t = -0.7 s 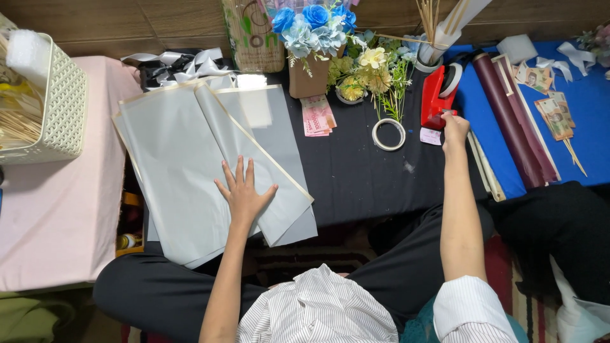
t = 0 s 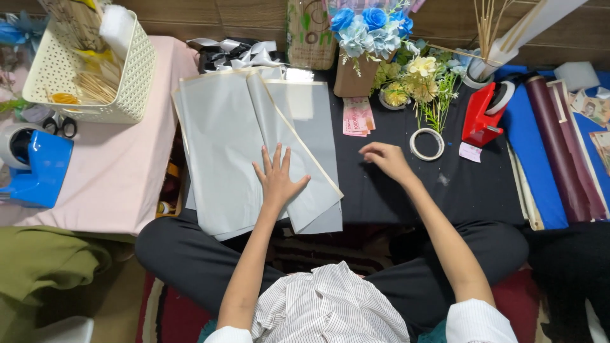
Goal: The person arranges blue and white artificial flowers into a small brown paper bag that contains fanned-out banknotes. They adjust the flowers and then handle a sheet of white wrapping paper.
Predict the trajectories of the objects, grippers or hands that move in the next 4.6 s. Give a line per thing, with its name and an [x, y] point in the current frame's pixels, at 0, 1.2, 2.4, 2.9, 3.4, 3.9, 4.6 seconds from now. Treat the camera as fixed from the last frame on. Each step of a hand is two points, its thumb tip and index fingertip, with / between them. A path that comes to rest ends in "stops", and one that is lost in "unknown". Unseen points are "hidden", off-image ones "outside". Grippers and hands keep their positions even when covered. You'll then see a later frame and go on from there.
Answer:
small piece of clear tape: [362, 155] [287, 135] hidden [309, 156] [303, 158] [310, 161] [298, 148]
left hand: [309, 177]/[289, 150] [309, 181]/[288, 152] [311, 180]/[289, 153] [211, 173]/[188, 166] [203, 180]/[195, 179] [203, 177]/[203, 174] [241, 174]/[245, 169]
right hand: [368, 157]/[362, 153] [309, 152]/[286, 134] [322, 152]/[321, 127] [312, 172]/[306, 159] [304, 175]/[305, 158] [323, 172]/[316, 156] [312, 164]/[309, 147]

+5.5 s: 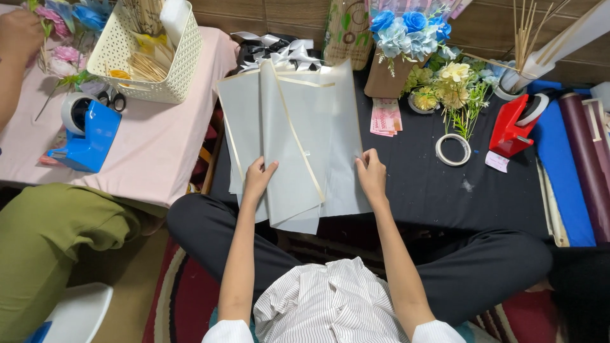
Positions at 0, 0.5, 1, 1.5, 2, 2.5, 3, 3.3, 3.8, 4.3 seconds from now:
folded white gold-edged wrapping sheet: [291, 148] [278, 144] [267, 143] [267, 148] [271, 150] [271, 148] [272, 149] [272, 149] [267, 145] [256, 146]
white gold-edged wrapping sheet: [341, 141] [346, 134] [340, 139] [349, 152] [348, 147] [345, 147] [347, 146] [343, 148] [330, 145] [320, 146]
small piece of clear tape: [307, 154] [293, 147] [288, 148] [281, 148] [284, 151] [287, 149] [288, 149] [289, 152] hidden hidden
left hand: [275, 164]/[272, 163] [264, 161]/[264, 159] [252, 155]/[239, 145] [259, 161]/[242, 138] [267, 165]/[247, 140] [290, 172]/[273, 149] [291, 171]/[275, 148] [313, 190]/[306, 164] [306, 190]/[299, 167] [294, 179]/[284, 164]
right hand: [357, 161]/[362, 161] [393, 158]/[394, 153] [380, 157]/[382, 148] [394, 171]/[394, 160] [394, 164]/[393, 154] [386, 164]/[385, 154] [387, 163]/[387, 152] [393, 171]/[384, 161] [333, 188]/[329, 174] [316, 187]/[316, 170]

